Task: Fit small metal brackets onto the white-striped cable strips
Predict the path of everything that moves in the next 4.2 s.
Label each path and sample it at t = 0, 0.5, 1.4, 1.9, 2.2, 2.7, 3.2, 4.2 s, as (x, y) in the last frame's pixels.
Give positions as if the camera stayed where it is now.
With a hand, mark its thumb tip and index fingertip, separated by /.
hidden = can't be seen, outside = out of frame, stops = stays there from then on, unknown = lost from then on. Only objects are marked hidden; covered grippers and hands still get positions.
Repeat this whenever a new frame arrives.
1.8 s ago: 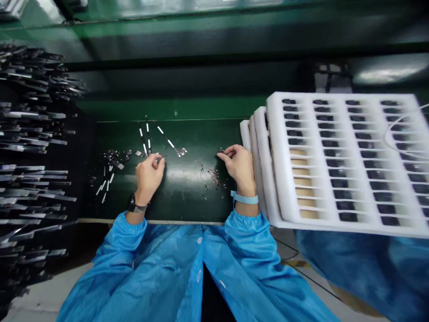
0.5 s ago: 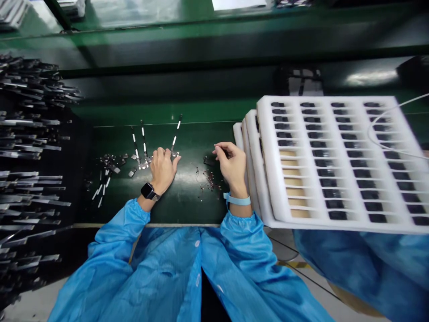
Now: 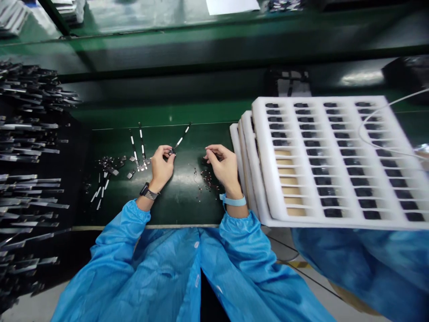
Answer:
white-striped black cable strip: (180, 140) (166, 149) (177, 176) (181, 184) (182, 186) (181, 190) (177, 195) (176, 198)
left hand: (171, 155)/(171, 149) (148, 151)/(145, 150) (167, 163)/(164, 165) (177, 171)/(172, 170) (180, 172)/(176, 173) (181, 176)/(179, 178) (181, 179)/(180, 184) (181, 182)/(179, 186)
right hand: (207, 151)/(205, 150) (200, 153)/(200, 155) (188, 163)/(190, 167) (183, 168)/(186, 170) (179, 174)/(182, 175) (181, 176)/(183, 180) (181, 182)/(183, 185) (182, 185)/(184, 188)

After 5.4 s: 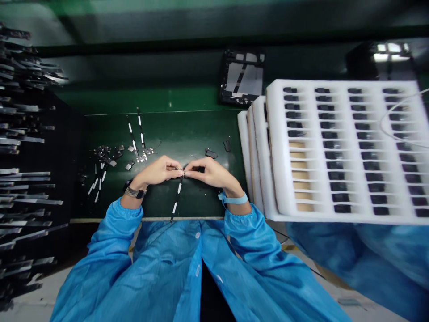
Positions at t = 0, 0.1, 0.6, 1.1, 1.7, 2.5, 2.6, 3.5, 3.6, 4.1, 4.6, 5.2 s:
white-striped black cable strip: (179, 191) (177, 189) (163, 128) (176, 134) (187, 139) (188, 141) (189, 143) (181, 110) (180, 106) (176, 89) stops
left hand: (186, 175)/(180, 179) (179, 169)/(175, 173) (152, 141)/(149, 139) (163, 146)/(160, 142) (179, 154)/(175, 153) (184, 157)/(177, 158) (184, 158)/(176, 158) (182, 79)/(181, 79) (191, 82)/(194, 81) (164, 99)/(165, 98) (129, 177)/(127, 173) (102, 167)/(95, 164)
right hand: (186, 171)/(187, 174) (194, 158)/(192, 161) (194, 154)/(192, 159) (190, 157)/(189, 159) (184, 159)/(187, 161) (184, 160)/(187, 162) (184, 161)/(186, 163) (199, 145)/(196, 146) (206, 143)/(202, 145) (221, 147)/(222, 142) (224, 146)/(225, 142) (216, 145)/(217, 146)

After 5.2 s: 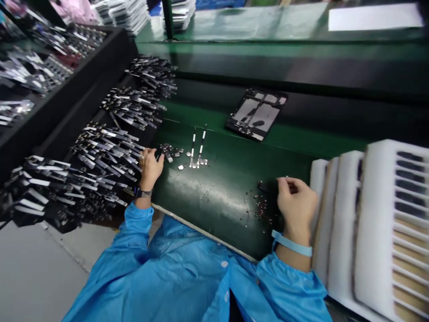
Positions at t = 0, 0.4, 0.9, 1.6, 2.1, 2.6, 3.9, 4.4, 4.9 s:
left hand: (161, 155)/(157, 151) (166, 149)/(162, 151) (163, 145)/(161, 148) (188, 124)/(189, 121) (345, 61)/(336, 67) outside (203, 114)/(204, 112) (190, 161)/(189, 154) (183, 165)/(184, 163)
right hand: (278, 178)/(277, 180) (276, 181)/(275, 182) (274, 177)/(271, 180) (278, 169)/(269, 173) (273, 166)/(264, 170) (278, 168)/(271, 170) (285, 176)/(276, 173) (280, 175)/(273, 172) (280, 171)/(272, 171)

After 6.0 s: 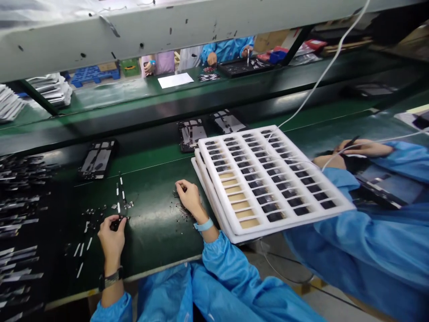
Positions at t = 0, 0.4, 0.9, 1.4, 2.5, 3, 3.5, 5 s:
white-striped black cable strip: (119, 206) (102, 211) (113, 196) (136, 198) (142, 193) (140, 198) (143, 199) hidden
left hand: (124, 218)/(118, 218) (114, 221)/(106, 222) (124, 208)/(121, 202) (146, 212)/(144, 204) (152, 195)/(149, 194) (155, 201)/(151, 197) (157, 209)/(151, 210) (195, 141)/(196, 142)
right hand: (177, 184)/(174, 187) (177, 184)/(174, 187) (177, 184)/(174, 186) (173, 186)/(172, 188) (154, 209)/(152, 200) (159, 204)/(155, 204) (160, 199)/(160, 202) (168, 191)/(168, 196)

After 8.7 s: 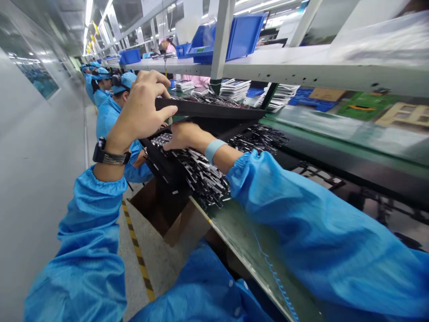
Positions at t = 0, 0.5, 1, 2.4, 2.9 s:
white-striped black cable strip: (277, 197) (277, 197) (277, 197) (273, 172) (343, 163)
black tray of cable strips: (204, 106) (197, 119) (195, 108) (195, 108) hidden
sheet of cable strips: hidden (265, 170) (306, 243) (274, 215) (284, 219)
left hand: (178, 108)/(172, 108) (172, 140)/(165, 137) unknown

